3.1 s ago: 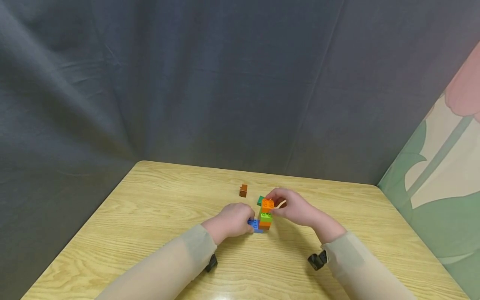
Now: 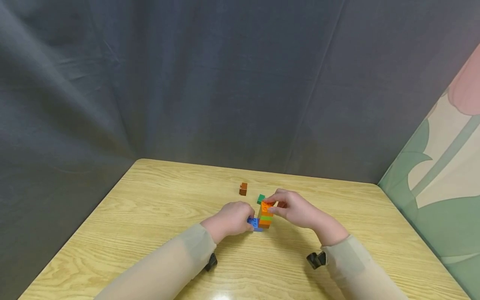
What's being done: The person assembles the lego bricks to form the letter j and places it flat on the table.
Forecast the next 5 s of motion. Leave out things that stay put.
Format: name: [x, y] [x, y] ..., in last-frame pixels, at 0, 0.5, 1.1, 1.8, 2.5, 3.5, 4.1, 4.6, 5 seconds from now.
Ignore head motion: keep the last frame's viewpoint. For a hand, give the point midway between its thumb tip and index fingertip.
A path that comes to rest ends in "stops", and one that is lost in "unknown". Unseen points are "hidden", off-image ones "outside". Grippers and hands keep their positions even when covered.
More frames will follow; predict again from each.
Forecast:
brown lego brick: [243, 189] [243, 189] [243, 189] [243, 189] [249, 189] [257, 188] [266, 199] stops
right hand: [272, 208] [272, 201] [264, 193] [250, 190] [251, 193] [261, 188] [269, 198] [271, 201] [270, 202]

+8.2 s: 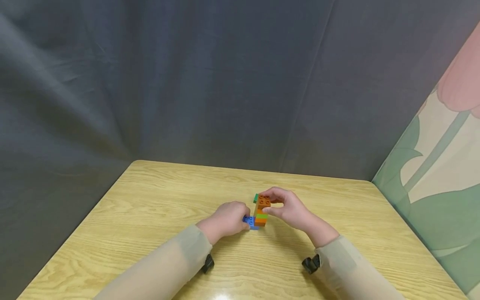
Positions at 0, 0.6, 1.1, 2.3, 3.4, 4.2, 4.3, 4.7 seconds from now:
orange lego brick: [262, 212] [262, 212] [262, 212] [262, 212] [260, 208] [258, 204] stops
left hand: [254, 225] [253, 225] [254, 222] [241, 221] [247, 225] [248, 232] stops
right hand: [266, 203] [265, 203] [266, 202] [270, 205] [268, 206] [273, 198] [276, 196] [267, 197]

